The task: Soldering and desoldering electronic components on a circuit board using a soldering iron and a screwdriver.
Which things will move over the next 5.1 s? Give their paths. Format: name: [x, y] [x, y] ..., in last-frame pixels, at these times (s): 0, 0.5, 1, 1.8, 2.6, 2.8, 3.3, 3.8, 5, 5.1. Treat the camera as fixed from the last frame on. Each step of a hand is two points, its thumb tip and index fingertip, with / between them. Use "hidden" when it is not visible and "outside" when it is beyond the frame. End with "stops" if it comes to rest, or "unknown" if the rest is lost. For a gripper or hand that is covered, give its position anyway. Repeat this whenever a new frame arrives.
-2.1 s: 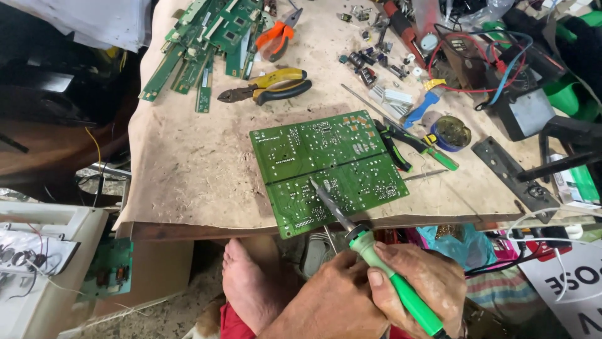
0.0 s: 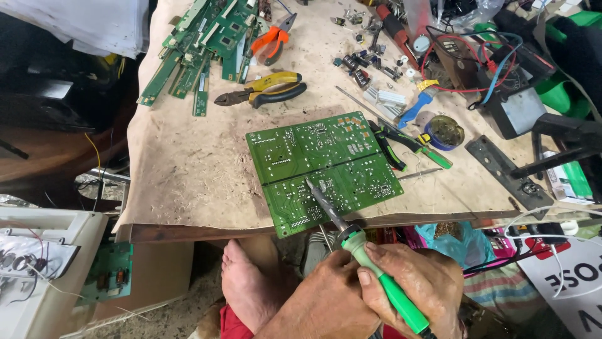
green soldering iron: [359, 248] [359, 246] [373, 241] [403, 165] [408, 115] [403, 140] [383, 167] [389, 167] [401, 163] [399, 167]
black-handled screwdriver: [330, 249] [330, 246] [335, 245] [369, 267] [238, 263] [236, 265] [235, 257] [225, 242] [218, 188] [215, 195]
large green circuit board: [325, 172] [325, 172] [325, 172] [323, 161] [325, 131] [323, 144] [312, 156] [306, 144] stops
finned aluminium heat sink: hidden hidden hidden hidden [302, 197] [302, 197] [302, 197] [302, 197] [281, 154] [283, 161]
left hand: [380, 309]/[371, 299] [235, 260]/[366, 259] [388, 323]/[385, 263] outside/[370, 306] [314, 268]/[288, 268] [303, 256]/[294, 250] [301, 230]/[282, 224] [285, 234]/[266, 194] [273, 184]/[260, 160] [268, 186]/[259, 160]
right hand: [362, 269]/[368, 248] [359, 267]/[366, 247] [380, 262]/[383, 237] [383, 185]/[393, 173] [379, 147]/[397, 127] [381, 169]/[394, 150] [365, 193]/[371, 172] [372, 192]/[381, 175] [394, 182]/[394, 170] [393, 182]/[393, 171]

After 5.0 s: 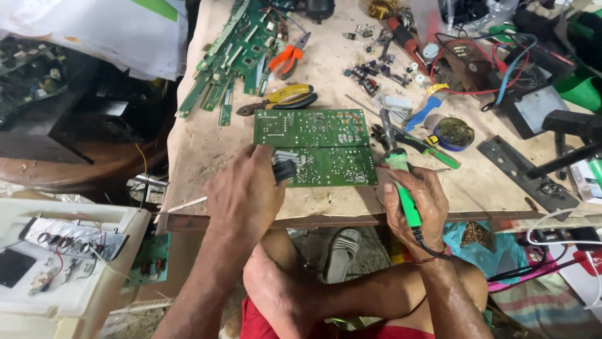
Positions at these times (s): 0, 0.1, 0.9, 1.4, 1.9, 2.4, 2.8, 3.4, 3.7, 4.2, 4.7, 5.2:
black-handled screwdriver: [233, 188] [231, 194] hidden hidden hidden [223, 170] [230, 166] [207, 142] stops
finned aluminium heat sink: [287, 158] [289, 164] [277, 172] [277, 172] [277, 172] [277, 172] [277, 172] [277, 172] [275, 168] [272, 166] [270, 163] [269, 161]

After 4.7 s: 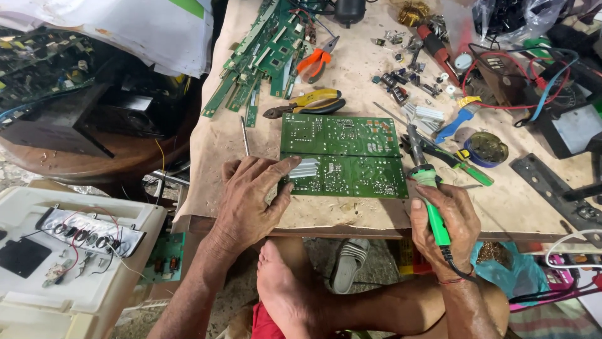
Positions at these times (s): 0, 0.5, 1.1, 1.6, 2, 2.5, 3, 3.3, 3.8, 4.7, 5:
finned aluminium heat sink: [303, 169] [302, 167] [298, 168] [283, 160] [285, 157] [266, 158] [272, 161] [278, 160] [289, 168] [279, 167] [283, 169]
left hand: [290, 186]/[297, 161] [290, 187]/[294, 161] [287, 176]/[282, 160] [266, 165]/[264, 155] [271, 178]/[263, 164] [249, 158]/[253, 164] [255, 163]/[257, 170] [263, 177]/[257, 165] [275, 186]/[266, 171] [277, 181]/[262, 160] [279, 185]/[269, 177]

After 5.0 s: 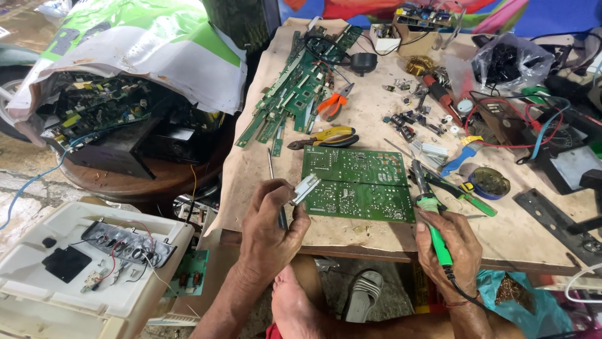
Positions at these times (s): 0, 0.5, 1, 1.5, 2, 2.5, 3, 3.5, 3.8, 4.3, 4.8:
green soldering iron: [428, 207] [428, 206] [429, 207] [428, 208] [428, 208] [428, 207] [426, 208] [427, 207] [425, 208] [471, 210] [478, 213]
finned aluminium heat sink: [305, 189] [307, 189] [305, 187] [284, 179] [280, 182] [281, 182] [293, 184] [301, 193] [322, 180] [417, 143] hidden
bunch of aluminium heat sinks: [431, 153] [431, 153] [431, 153] [431, 153] [431, 153] [431, 153] [431, 153] [431, 153] [431, 153] [431, 153] [443, 157]
left hand: [301, 204]/[293, 195] [302, 205]/[298, 206] [298, 201]/[290, 193] [266, 188]/[269, 183] [278, 192]/[273, 182] [266, 187]/[286, 177] [291, 199]/[290, 183] [306, 207]/[297, 186] [318, 195]/[310, 175] [403, 154]/[406, 145] [419, 154]/[444, 147]
right hand: [419, 227]/[423, 212] [419, 227]/[423, 213] [419, 230]/[424, 215] [422, 229]/[426, 213] [421, 228]/[424, 212] [422, 227]/[424, 212] [422, 226]/[424, 211] [421, 225]/[423, 212] [421, 224]/[422, 212] [451, 231]/[463, 216] [458, 236]/[469, 223]

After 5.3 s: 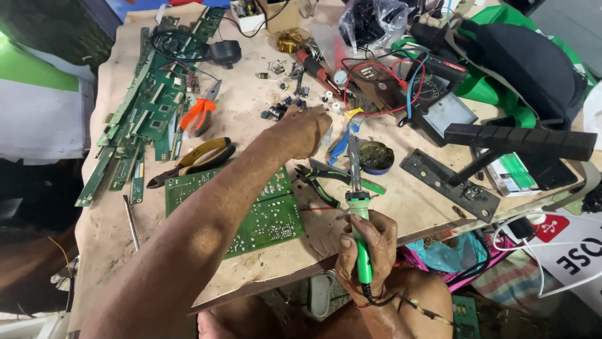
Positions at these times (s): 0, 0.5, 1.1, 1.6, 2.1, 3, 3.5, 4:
green soldering iron: [358, 207] [356, 208] [354, 210] [351, 210] [360, 204] [403, 167] [295, 278] [404, 320]
bunch of aluminium heat sinks: [325, 135] [295, 115] [260, 93] hidden hidden [264, 111] stops
left hand: [306, 145]/[324, 142] [255, 121]/[266, 117] [243, 111]/[249, 96] [264, 109]/[259, 91] [266, 114]/[263, 85] [315, 172]/[308, 185] outside/[308, 286] [224, 327]/[211, 333]
right hand: [346, 239]/[356, 220] [345, 239]/[356, 220] [343, 240]/[352, 222] [343, 240]/[352, 220] [347, 233]/[356, 212] [410, 212]/[405, 179] [326, 281]/[296, 293] outside/[436, 338]

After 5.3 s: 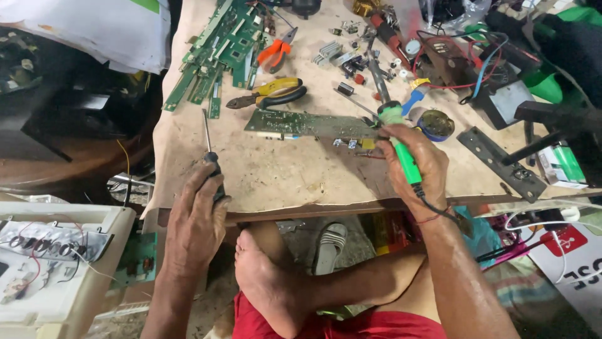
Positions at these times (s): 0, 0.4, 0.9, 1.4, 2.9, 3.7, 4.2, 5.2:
green soldering iron: [392, 119] [397, 82] [395, 76] [395, 97] [423, 117] [418, 138] [412, 144] [421, 135]
black-handled screwdriver: [211, 158] [201, 161] [188, 149] [210, 156] [233, 213] [270, 199] [286, 199] [273, 182]
large green circuit board: [315, 125] [318, 109] [316, 105] [324, 121] [341, 134] [339, 143] [336, 145] [341, 139]
left hand: [229, 198]/[222, 176] [180, 206]/[179, 181] [103, 186]/[131, 149] [145, 193]/[168, 155] [289, 260]/[309, 257] [300, 236]/[286, 226] [320, 238]/[307, 227] [316, 230]/[304, 204]
right hand: [379, 142]/[383, 129] [384, 105]/[393, 90] [383, 102]/[393, 82] [385, 121]/[392, 105] [413, 134]/[428, 128] [410, 157]/[418, 148] [404, 166]/[409, 152] [410, 155]/[421, 147]

